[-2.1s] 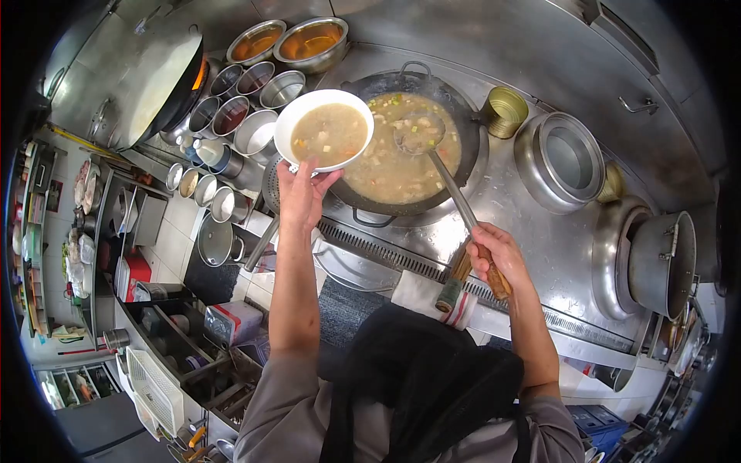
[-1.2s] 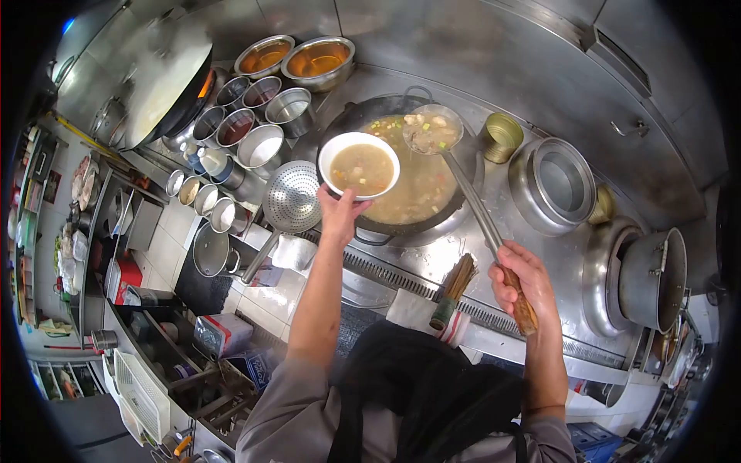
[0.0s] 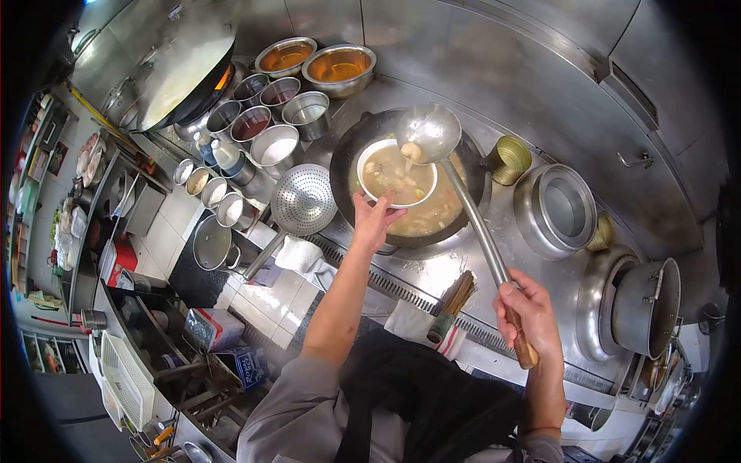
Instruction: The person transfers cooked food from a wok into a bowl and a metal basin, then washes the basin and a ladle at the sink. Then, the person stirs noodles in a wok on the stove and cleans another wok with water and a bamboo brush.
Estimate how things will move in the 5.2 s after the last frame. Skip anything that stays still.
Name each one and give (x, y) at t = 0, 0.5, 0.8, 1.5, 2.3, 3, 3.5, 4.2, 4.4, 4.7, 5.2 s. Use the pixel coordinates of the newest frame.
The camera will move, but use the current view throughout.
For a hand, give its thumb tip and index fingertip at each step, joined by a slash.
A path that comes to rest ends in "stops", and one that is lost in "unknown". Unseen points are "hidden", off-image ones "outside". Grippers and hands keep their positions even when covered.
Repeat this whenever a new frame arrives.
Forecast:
white soup bowl: (397, 174) (380, 178) (369, 173) (355, 184) (286, 288) (269, 428) (255, 438) hidden hidden hidden hidden
long metal ladle with wooden handle: (475, 216) (485, 214) (470, 210) (477, 227) (497, 304) hidden hidden hidden hidden hidden hidden
left hand: (388, 193)/(374, 188) (373, 200)/(357, 194) (360, 200)/(347, 191) (345, 213)/(333, 204) (289, 319)/(275, 306) (285, 440)/(276, 437) (268, 446)/(265, 446) (276, 447)/(277, 443) (281, 445)/(284, 442) (269, 436)/(278, 431) (206, 385)/(210, 384)
right hand: (505, 286)/(494, 273) (508, 259)/(498, 258) (480, 277)/(489, 257) (479, 288)/(491, 266) (483, 336)/(498, 321) (302, 406)/(296, 391) (254, 428)/(254, 425) (252, 437)/(248, 436) (259, 432)/(259, 430) (251, 431)/(253, 428) (174, 306)/(177, 306)

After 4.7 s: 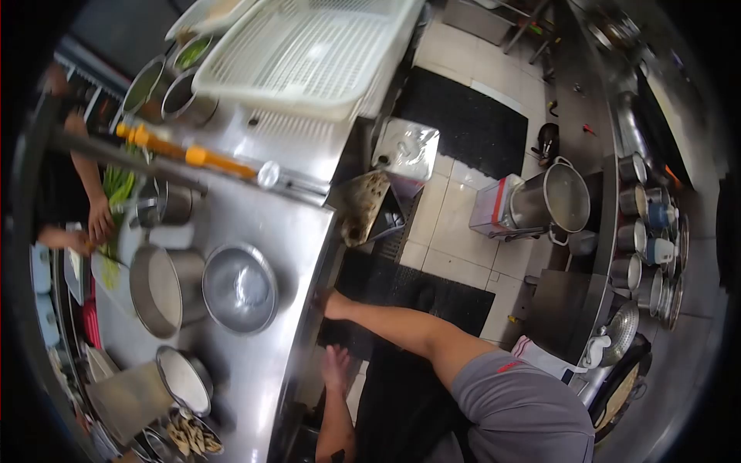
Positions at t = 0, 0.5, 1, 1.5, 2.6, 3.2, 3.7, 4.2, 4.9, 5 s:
left hand: (329, 346)/(334, 344) (393, 231)/(393, 236) (475, 39)/(471, 43) outside outside outside outside outside outside outside
right hand: (313, 305)/(314, 301) (531, 171)/(525, 171) (551, 81)/(548, 82) (552, 77)/(550, 78) (520, 4)/(520, 9) outside/(515, 1) outside outside outside outside

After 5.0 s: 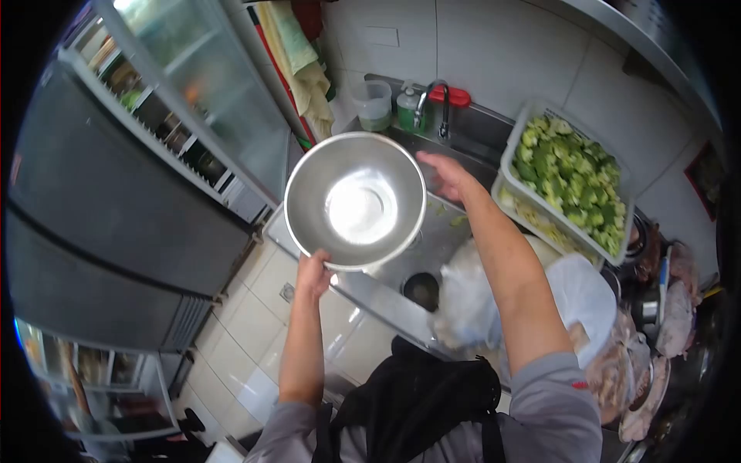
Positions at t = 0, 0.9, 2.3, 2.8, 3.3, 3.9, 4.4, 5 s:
large stainless steel basin: (355, 201) (381, 185) (395, 171) (392, 170) (359, 178) (340, 157) (310, 149) (312, 153)
blue-green scrub sponge: hidden (377, 105) (377, 105) (377, 105) (377, 105) (352, 79) (332, 181) (359, 175)
left hand: (329, 253)/(327, 239) (348, 213)/(356, 206) (370, 163)/(369, 161) (365, 179)/(364, 177) (362, 194)/(368, 186) (329, 181)/(326, 174) (286, 173)/(283, 162) (290, 170)/(285, 164)
right hand: (421, 159)/(426, 160) (387, 192)/(388, 173) (432, 163)/(432, 149) (414, 199)/(425, 183) (359, 124)/(364, 130) (354, 83)/(357, 69) (333, 193)/(329, 176) (350, 183)/(356, 179)

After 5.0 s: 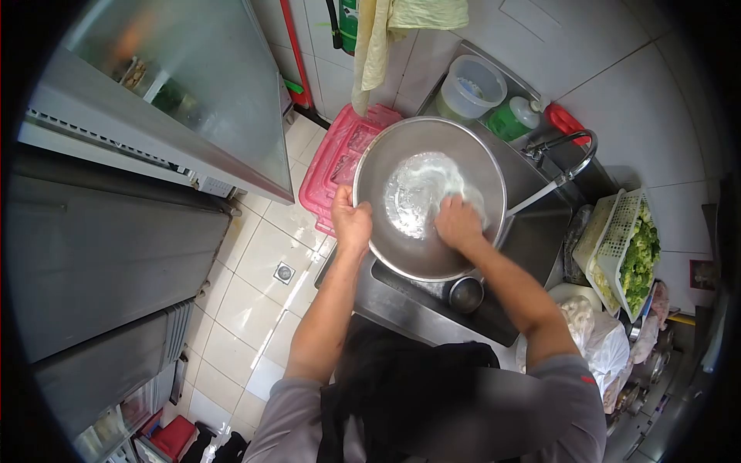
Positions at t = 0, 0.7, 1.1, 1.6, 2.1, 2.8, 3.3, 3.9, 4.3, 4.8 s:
large stainless steel basin: (430, 198) (460, 207) (474, 238) (485, 238) (473, 204) (472, 208) (479, 233) (507, 206) (503, 215) (508, 212)
blue-green scrub sponge: (454, 204) (442, 186) (432, 173) (450, 172) (486, 137) (474, 179) (466, 207) (463, 87) stops
left hand: (368, 205)/(363, 197) (409, 185)/(402, 194) (441, 199)/(452, 184) (453, 212)/(468, 204) (408, 201)/(409, 201) (422, 212)/(421, 210) (461, 209)/(465, 201) (529, 207)/(529, 191) (508, 203)/(515, 198) (493, 197)/(506, 191)
right hand: (443, 215)/(447, 206) (402, 205)/(402, 195) (465, 192)/(464, 167) (490, 188)/(495, 173) (504, 158)/(517, 138) (454, 211)/(466, 189) (491, 216)/(490, 204) (514, 142)/(520, 120) (530, 208)/(527, 195) (529, 197)/(528, 189)

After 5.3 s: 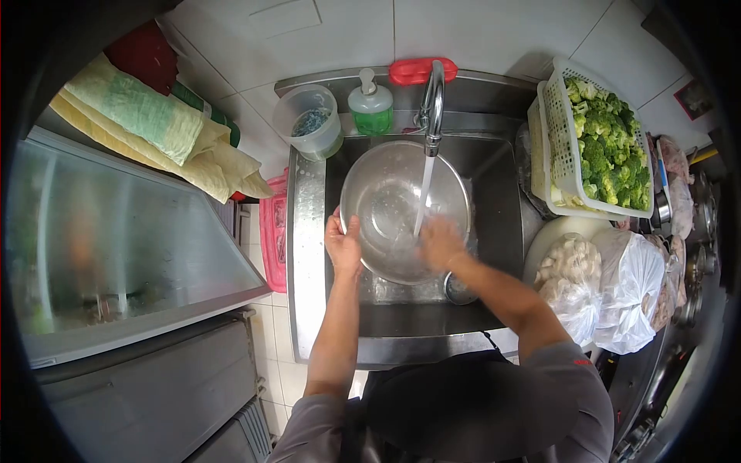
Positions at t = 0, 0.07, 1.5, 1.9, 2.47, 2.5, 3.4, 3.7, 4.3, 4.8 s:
large stainless steel basin: (405, 212) (411, 217) (435, 196) (419, 215) (427, 233) (425, 230) (423, 222) (439, 216) (595, 402) (619, 442)
left hand: (356, 218)/(349, 228) (364, 221)/(356, 232) (384, 192)/(385, 184) (385, 204)/(385, 198) (377, 234)/(371, 248) (376, 237)/(371, 249) (399, 231)/(401, 228) (395, 212)/(397, 204) (399, 113)/(411, 115) (406, 225)/(403, 213)
right hand: (419, 245)/(422, 220) (393, 256)/(394, 232) (421, 192)/(401, 186) (410, 181)/(400, 171) (396, 227)/(396, 202) (405, 217)/(406, 191) (474, 264)/(472, 228) (500, 275)/(514, 247) (645, 448)/(662, 422) outside

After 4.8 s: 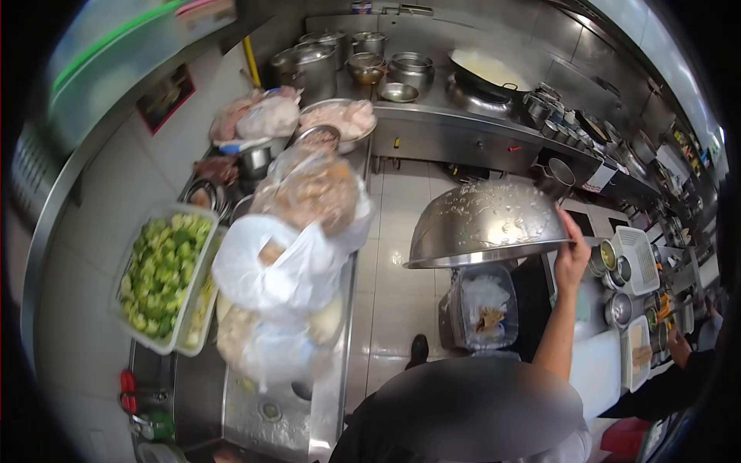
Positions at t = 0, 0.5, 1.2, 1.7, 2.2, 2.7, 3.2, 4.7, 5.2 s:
long metal ladle with wooden handle: hidden hidden hidden hidden (616, 160) (616, 160) (616, 160) (620, 145) (619, 138)
large stainless steel basin: (486, 227) (498, 171) (557, 181) (582, 174) (609, 182) (643, 176) (641, 165) (628, 142) (628, 142)
white folded cloth: hidden hidden hidden hidden (597, 154) (597, 154) (597, 154) (608, 140) (606, 142)
left hand: (227, 438)/(222, 435) (315, 277)/(311, 278) (463, 165)/(461, 166) (525, 153)/(521, 144) (517, 163)/(519, 152) (571, 186)/(566, 190) (601, 152)/(596, 149) (605, 135)/(603, 138) (607, 141)/(605, 141)
right hand: (563, 234)/(561, 211) (539, 182)/(541, 170) (579, 191)/(583, 188) (601, 186)/(605, 182) (624, 194)/(625, 193) (647, 185)/(648, 186) (643, 172)/(642, 174) (627, 148)/(626, 146) (628, 143)/(627, 140)

